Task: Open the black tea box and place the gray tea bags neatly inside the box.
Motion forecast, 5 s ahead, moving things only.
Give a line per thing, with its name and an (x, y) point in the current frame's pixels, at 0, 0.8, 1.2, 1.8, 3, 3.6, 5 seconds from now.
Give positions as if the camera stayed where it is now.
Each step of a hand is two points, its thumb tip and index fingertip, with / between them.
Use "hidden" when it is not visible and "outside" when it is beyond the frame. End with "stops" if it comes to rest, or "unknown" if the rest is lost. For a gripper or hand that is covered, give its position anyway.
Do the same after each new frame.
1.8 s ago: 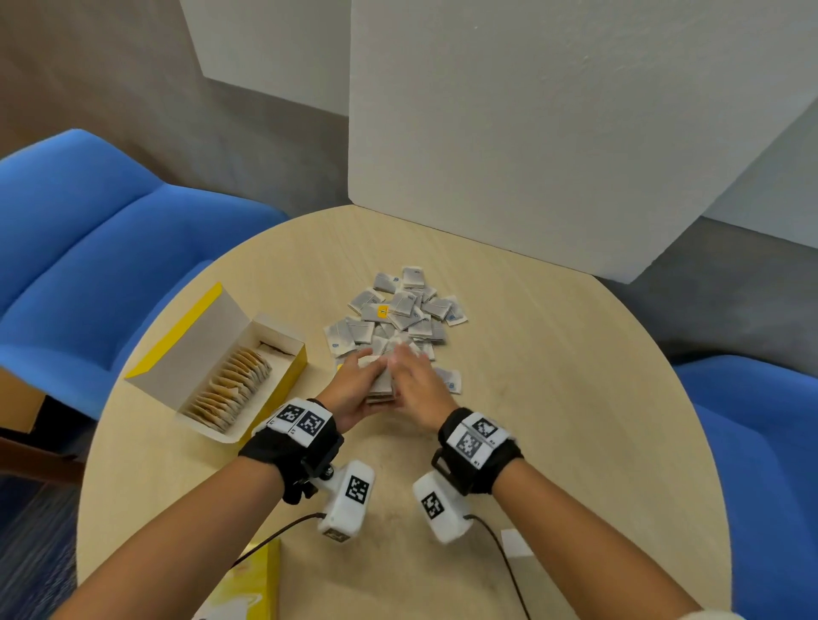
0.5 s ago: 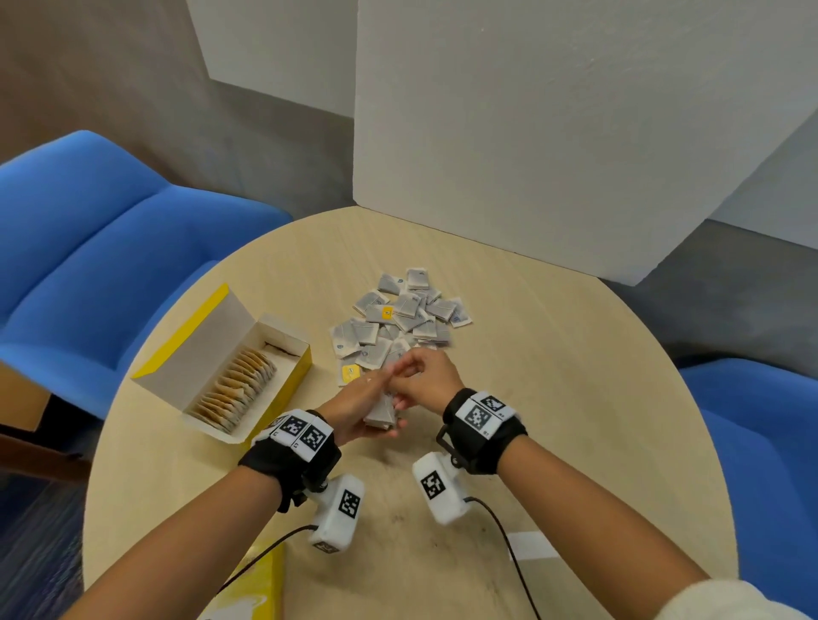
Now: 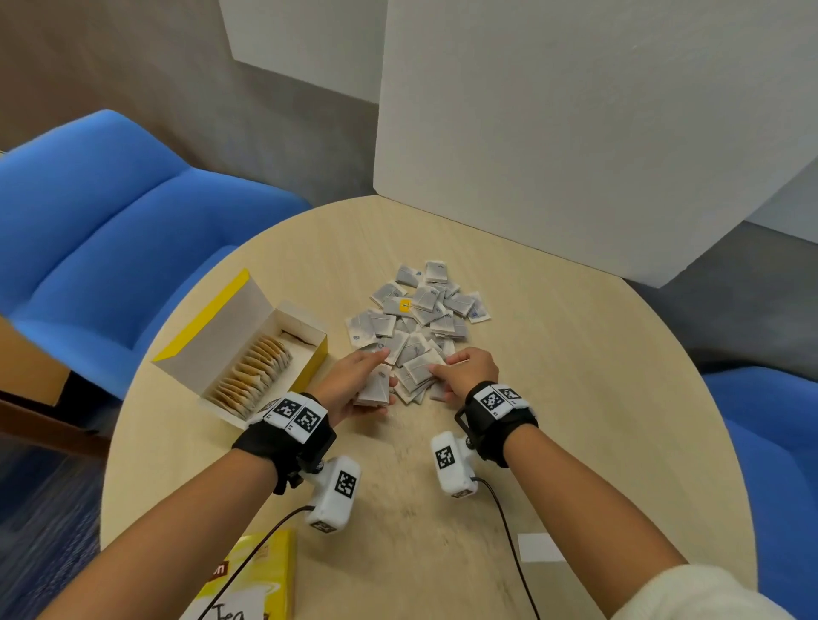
open yellow tea box: (249, 362) (249, 362) (249, 362) (249, 362) (249, 362) (249, 362) (246, 381)
stack of gray tea bags: (374, 387) (383, 390) (381, 385) (378, 378) (396, 365) (352, 360) (272, 344)
left hand: (390, 347)/(389, 357) (385, 349)/(397, 369) (385, 343)/(392, 364) (379, 336)/(388, 354) (407, 385)/(392, 332) (377, 399)/(342, 272) (201, 382)/(204, 306)
right hand: (429, 366)/(445, 364) (448, 357)/(456, 379) (433, 361)/(440, 372) (447, 352)/(453, 350) (388, 371)/(388, 341) (343, 378)/(333, 349) (277, 354)/(264, 333)

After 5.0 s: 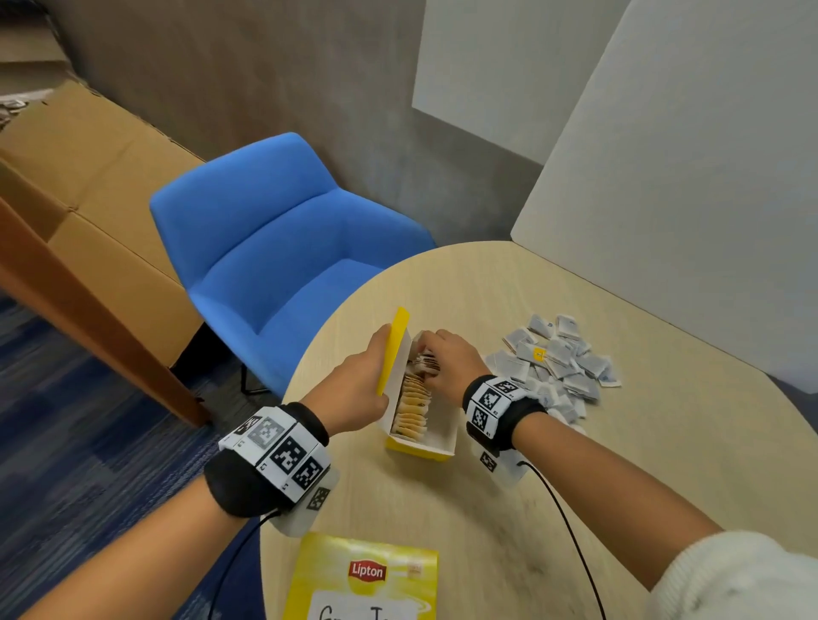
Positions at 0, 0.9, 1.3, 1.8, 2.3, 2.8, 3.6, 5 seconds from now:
stack of gray tea bags: (423, 364) (421, 360) (423, 364) (427, 369) (431, 374) (435, 376) (428, 383) (433, 388)
left hand: (381, 389)/(394, 320) (386, 385)/(388, 306) (387, 390)/(390, 310) (396, 403)/(404, 317) (396, 403)/(408, 316) (395, 399)/(412, 317) (390, 396)/(414, 314) (568, 424)/(553, 422)
right hand: (426, 375)/(417, 352) (429, 353)/(427, 340) (440, 353)/(429, 357) unknown

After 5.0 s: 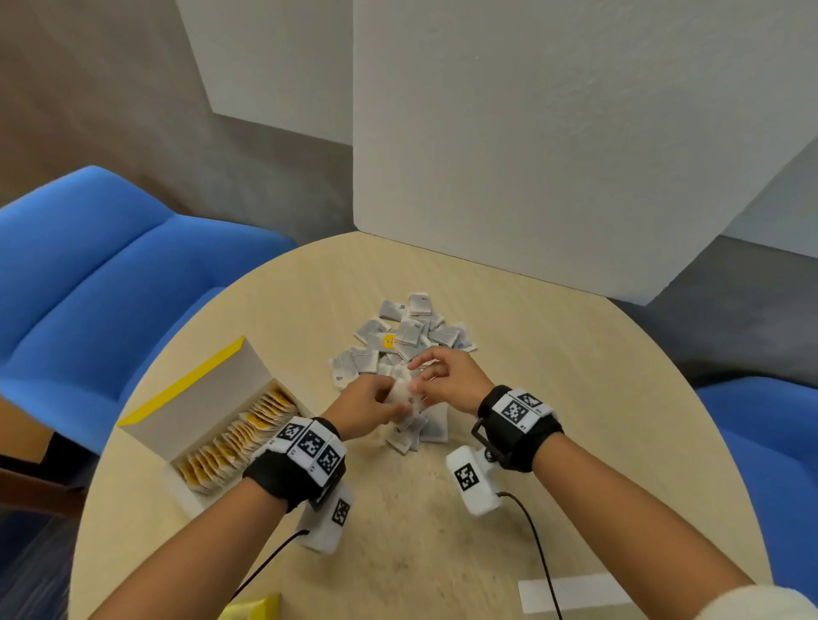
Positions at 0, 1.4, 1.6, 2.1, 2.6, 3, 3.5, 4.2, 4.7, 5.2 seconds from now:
stack of gray tea bags: (400, 390) (379, 413) (369, 412) (376, 426) (411, 427) (358, 408) (363, 418) (366, 412) (361, 435) (385, 424)
left hand: (410, 407)/(397, 410) (381, 415)/(383, 390) (366, 418)/(371, 388) (379, 430)/(386, 404) (414, 397)/(423, 400) (356, 406)/(366, 377) (356, 411)/(381, 398) (359, 405)/(368, 382) (364, 431)/(371, 410) (377, 411)/(390, 406)
right hand: (412, 386)/(411, 371) (414, 408)/(425, 403) (427, 424)/(446, 409) (434, 443)/(451, 429) (440, 414)/(451, 402) (403, 406)/(411, 400) (401, 411)/(412, 407) (423, 408)/(433, 399) (407, 423)/(416, 412) (394, 414)/(401, 415)

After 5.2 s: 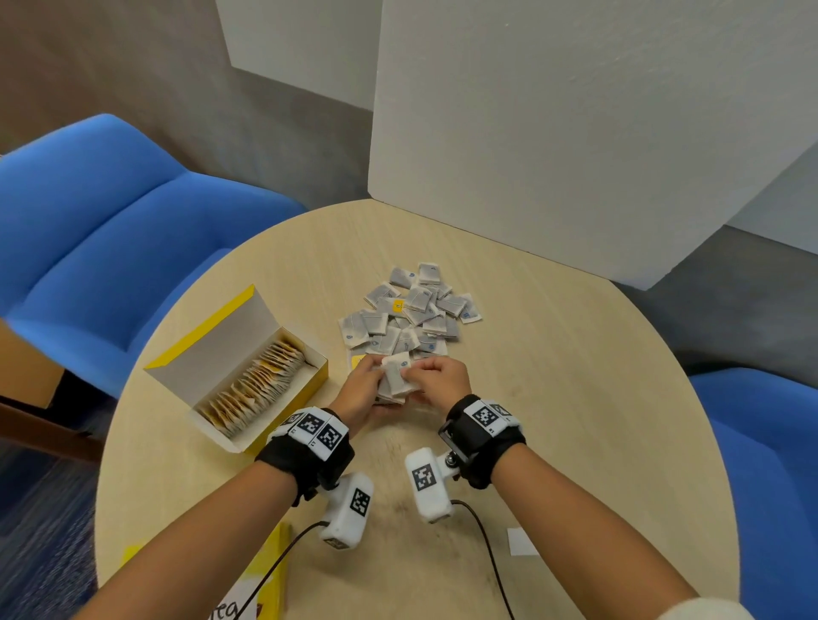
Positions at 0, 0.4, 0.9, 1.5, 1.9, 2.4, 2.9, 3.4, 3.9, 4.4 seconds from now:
stack of gray tea bags: (392, 381) (387, 380) (386, 373) (398, 371) (396, 379) (391, 384) (395, 381) (379, 373) (379, 364) (407, 368)
left hand: (386, 368)/(398, 365) (394, 370)/(398, 356) (381, 342)/(380, 334) (405, 398)/(396, 335) (413, 385)/(403, 350) (403, 377)/(389, 343) (419, 387)/(386, 342) (404, 365)/(387, 347) (398, 347)/(393, 338) (419, 332)/(433, 346)
right hand: (401, 373)/(409, 374) (392, 374)/(396, 380) (389, 367)/(401, 364) (404, 384)/(404, 372) (395, 401)/(404, 374) (392, 427)/(391, 336) (387, 404)/(383, 358) (402, 339)/(413, 312) (435, 327)/(443, 313) (415, 364)/(420, 354)

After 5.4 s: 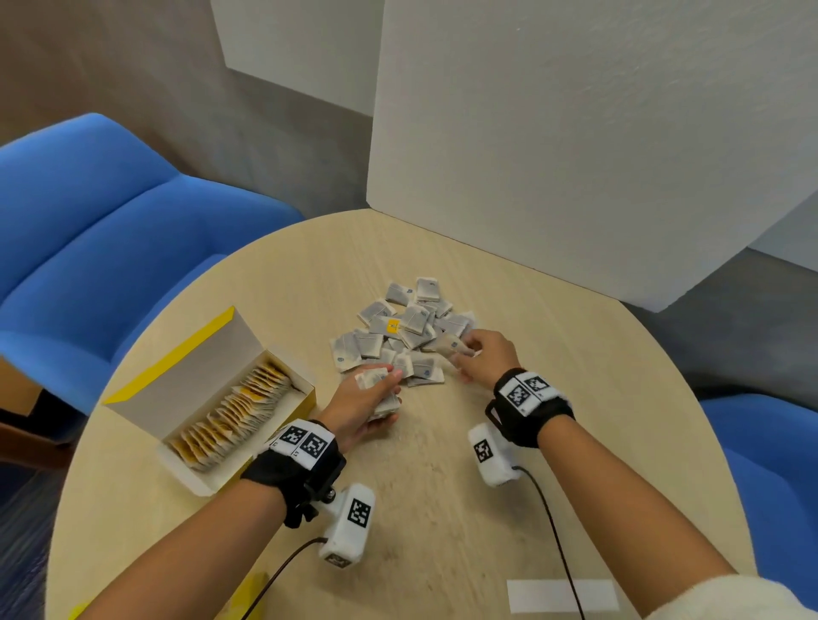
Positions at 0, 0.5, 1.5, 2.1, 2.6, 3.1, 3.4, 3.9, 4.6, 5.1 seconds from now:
stack of gray tea bags: (380, 391) (396, 387) (382, 386) (404, 392) (376, 389) (369, 380) (392, 374) (392, 390) (374, 381) (400, 383)
left hand: (402, 365)/(398, 365) (417, 358)/(415, 364) (404, 356)/(401, 369) (414, 361)/(427, 378) (404, 386)/(405, 369) (394, 359)/(391, 358) (406, 345)/(413, 351) (421, 389)/(422, 371) (403, 374)/(399, 364) (422, 360)/(426, 362)
right hand: (456, 355)/(461, 356) (406, 393)/(412, 393) (447, 351)/(446, 343) (406, 381)/(393, 364) (432, 316)/(435, 326) (426, 320)/(434, 321) (429, 359)/(433, 358) (423, 365)/(423, 372) (438, 361)/(437, 354) (425, 377)/(417, 364)

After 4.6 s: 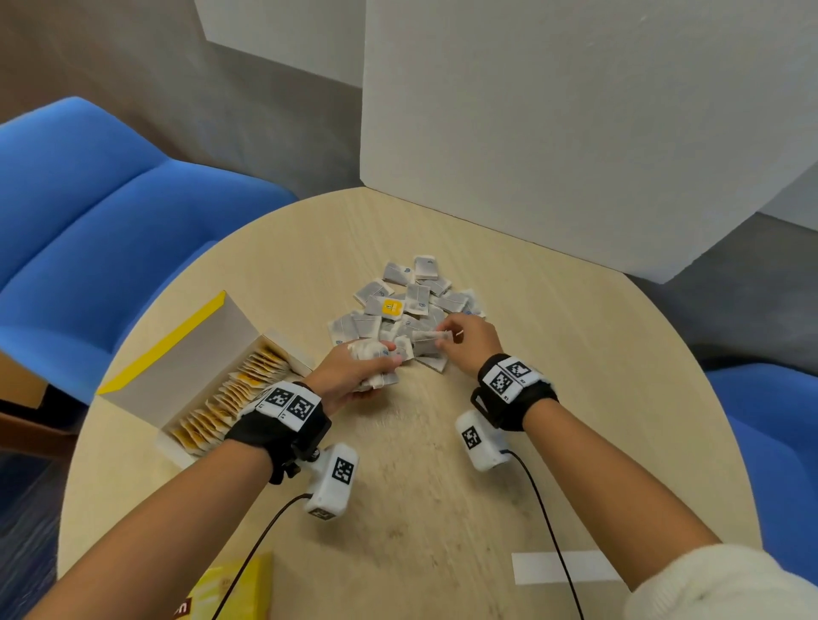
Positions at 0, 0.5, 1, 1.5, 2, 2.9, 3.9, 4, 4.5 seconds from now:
open yellow tea box: (211, 386) (211, 386) (211, 386) (211, 386) (211, 386) (211, 406) (231, 412) stops
stack of gray tea bags: (373, 363) (399, 364) (405, 376) (390, 389) (273, 403) (251, 386) (256, 414) (253, 417) (263, 419)
left hand: (402, 356)/(398, 345) (420, 340)/(425, 342) (437, 394)/(432, 374) (408, 428)/(403, 320) (289, 437)/(261, 296) (184, 383)/(168, 318) (177, 412)/(190, 331) (181, 412)/(197, 332) (185, 413)/(197, 333)
right hand: (438, 341)/(436, 334) (424, 357)/(415, 345) (413, 363)/(409, 353) (382, 437)/(370, 356) (260, 458)/(245, 383) (236, 415)/(263, 368) (249, 431)/(248, 387) (247, 435)/(247, 387) (261, 438)/(259, 387)

